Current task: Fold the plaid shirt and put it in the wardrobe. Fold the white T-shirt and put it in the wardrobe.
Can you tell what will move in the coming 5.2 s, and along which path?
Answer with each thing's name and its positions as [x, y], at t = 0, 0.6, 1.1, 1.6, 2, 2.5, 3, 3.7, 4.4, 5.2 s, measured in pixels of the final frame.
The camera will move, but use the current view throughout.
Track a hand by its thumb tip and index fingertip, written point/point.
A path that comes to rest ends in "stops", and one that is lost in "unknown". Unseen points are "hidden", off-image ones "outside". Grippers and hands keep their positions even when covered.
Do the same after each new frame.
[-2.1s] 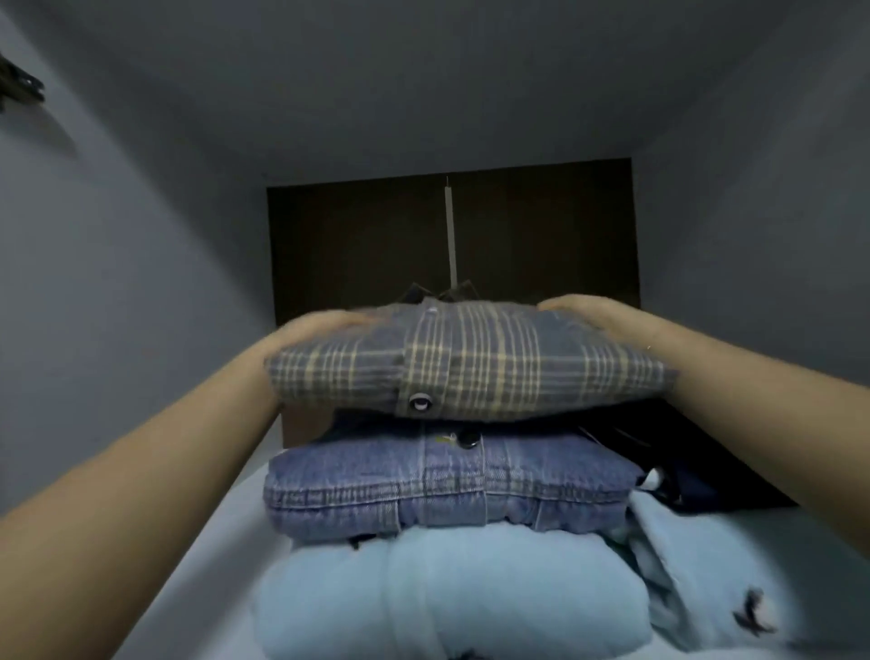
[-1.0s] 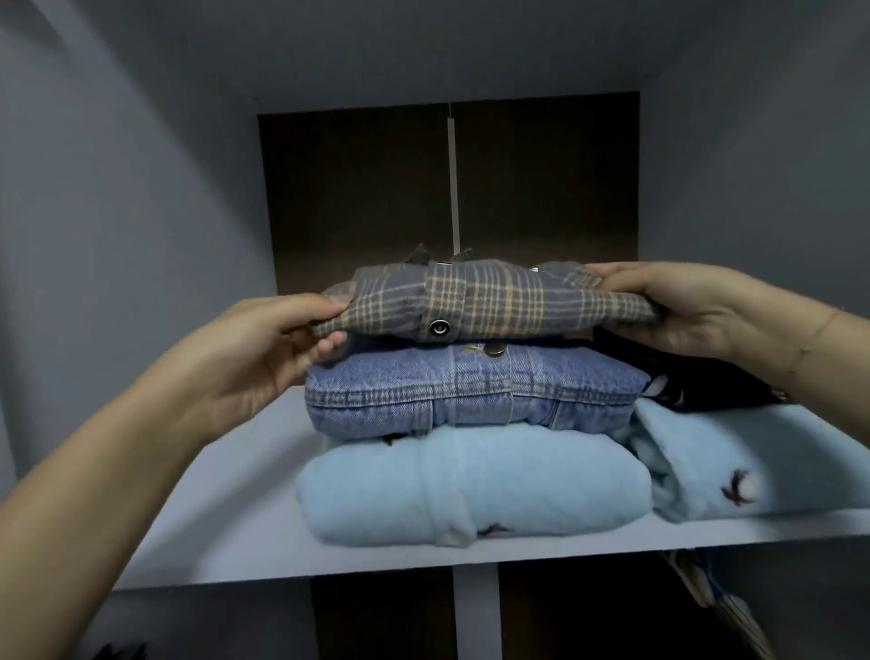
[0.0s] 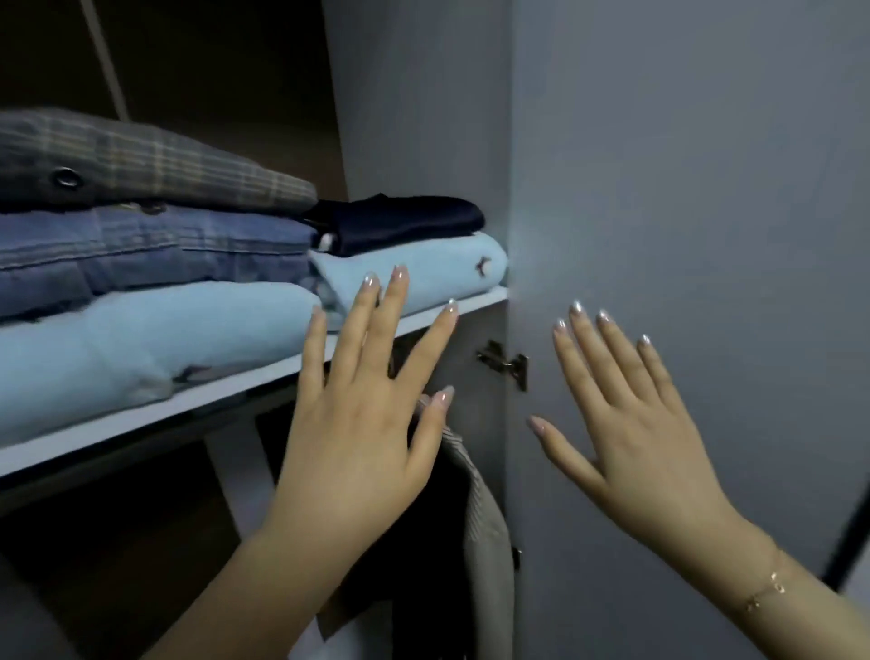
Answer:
left hand: [440, 391]/[441, 305] outside unknown

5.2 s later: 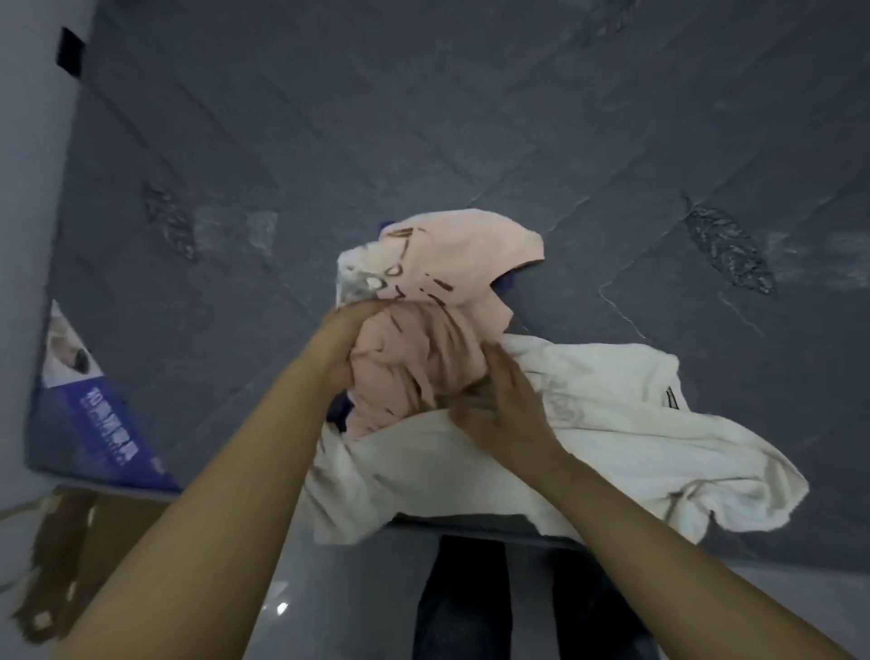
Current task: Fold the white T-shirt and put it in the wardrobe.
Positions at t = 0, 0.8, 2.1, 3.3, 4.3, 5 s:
white T-shirt: [578, 429] [578, 429] [810, 456] hidden hidden hidden
blue garment with leaf print: [343, 406] [155, 236] hidden hidden hidden hidden
pink garment: [432, 310] [698, 288] stops
left hand: [391, 300]/[402, 296] [458, 353]/[464, 313] [787, 361]/[770, 362] unknown
right hand: [450, 404]/[482, 342] [526, 419]/[532, 384] outside unknown

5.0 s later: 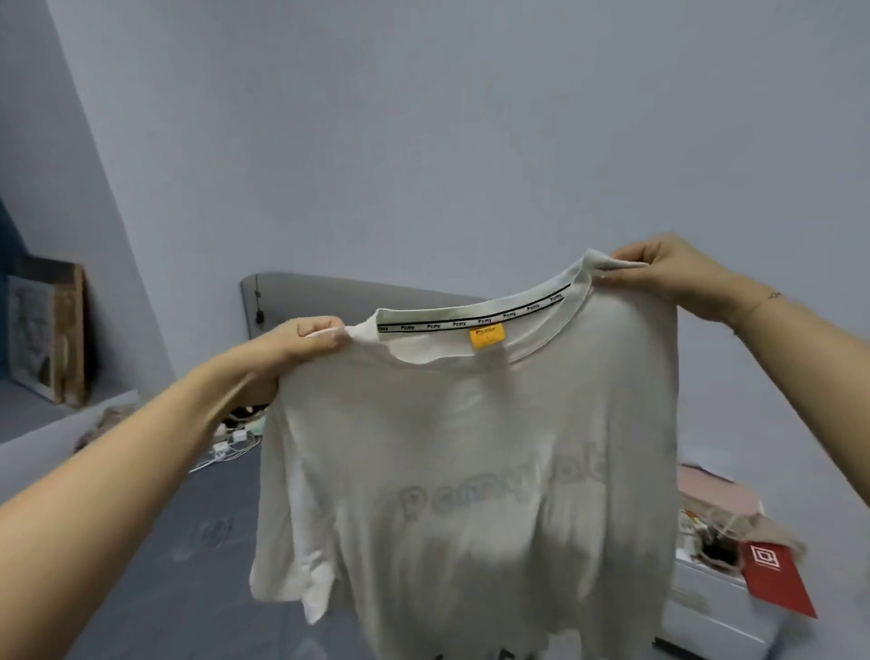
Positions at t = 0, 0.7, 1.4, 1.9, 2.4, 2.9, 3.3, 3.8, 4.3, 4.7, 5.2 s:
white T-shirt: [476, 483] [470, 470] [461, 364] [421, 468] [373, 630] [373, 651] [374, 641] stops
left hand: [356, 338]/[349, 346] [366, 304]/[375, 330] [395, 259]/[397, 263] [320, 447]/[324, 450] outside outside outside outside outside outside outside
right hand: [589, 285]/[592, 296] [578, 308]/[580, 322] [536, 255]/[539, 259] [467, 451]/[479, 459] outside outside outside outside [494, 652]/[493, 655] outside [472, 600]/[474, 609]

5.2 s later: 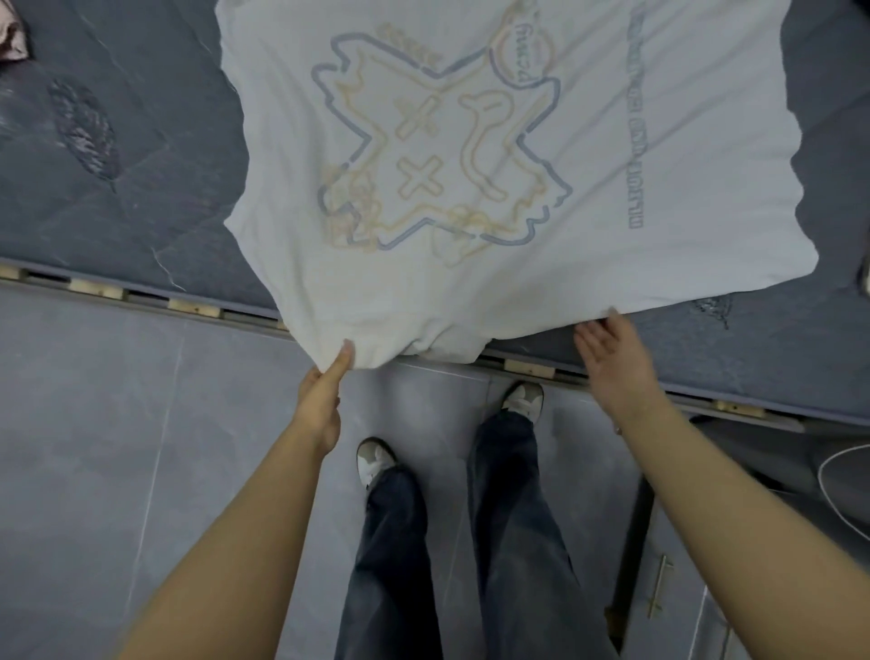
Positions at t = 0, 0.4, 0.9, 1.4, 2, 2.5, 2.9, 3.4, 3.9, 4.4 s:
white T-shirt: [503, 163] [495, 164] [489, 173] [519, 123] [518, 82] [531, 84] [537, 137] [531, 133] [485, 112] [494, 114]
left hand: [353, 342]/[347, 350] [348, 325]/[334, 326] [380, 349]/[374, 352] [318, 238]/[350, 238] [404, 228]/[416, 222] [388, 186]/[398, 189] [396, 245]/[398, 242] [283, 241]/[243, 232] [261, 250]/[245, 262] [363, 136]/[363, 168]
right hand: [601, 308]/[589, 312] [726, 252]/[705, 248] [730, 281]/[707, 306] [778, 232]/[783, 228] [746, 203]/[730, 205] [786, 166]/[770, 167] [797, 259]/[768, 263] [509, 264]/[503, 267] [462, 275]/[460, 292] [417, 199]/[412, 200]

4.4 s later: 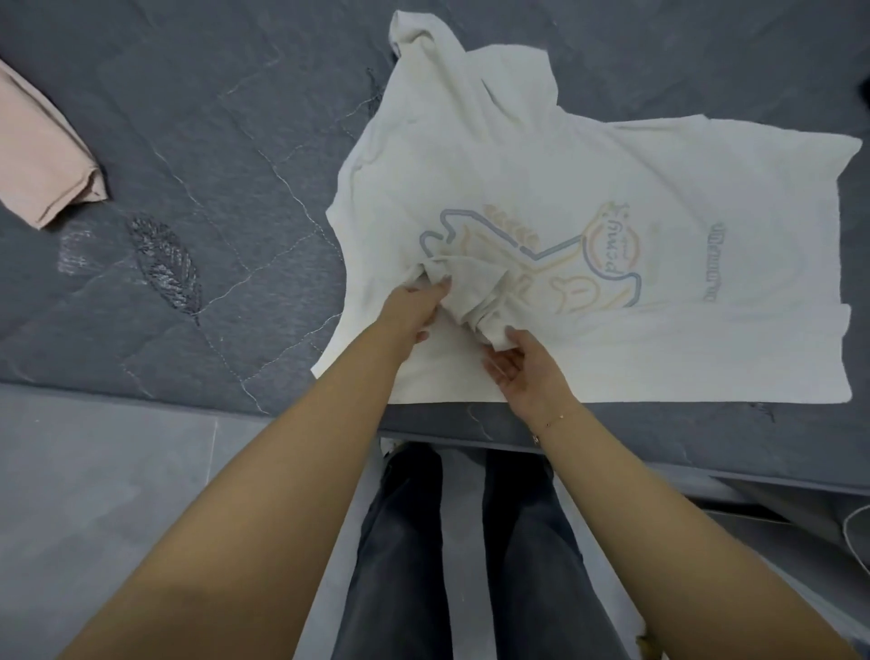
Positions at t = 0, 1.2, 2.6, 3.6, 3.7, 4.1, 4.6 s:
white T-shirt: [578, 259] [584, 258] [582, 257] [610, 257] [605, 250] [644, 254] [597, 302]
left hand: [452, 277]/[443, 294] [464, 353]/[466, 322] [458, 358]/[453, 314] [632, 127]/[621, 108] [621, 133]/[603, 116] [652, 161]/[635, 157] [598, 308]/[619, 305]
right hand: [501, 329]/[497, 331] [511, 373]/[505, 336] [499, 361]/[513, 312] [787, 157]/[785, 127] [774, 158]/[784, 126] [855, 189]/[850, 174] [862, 340]/[844, 320]

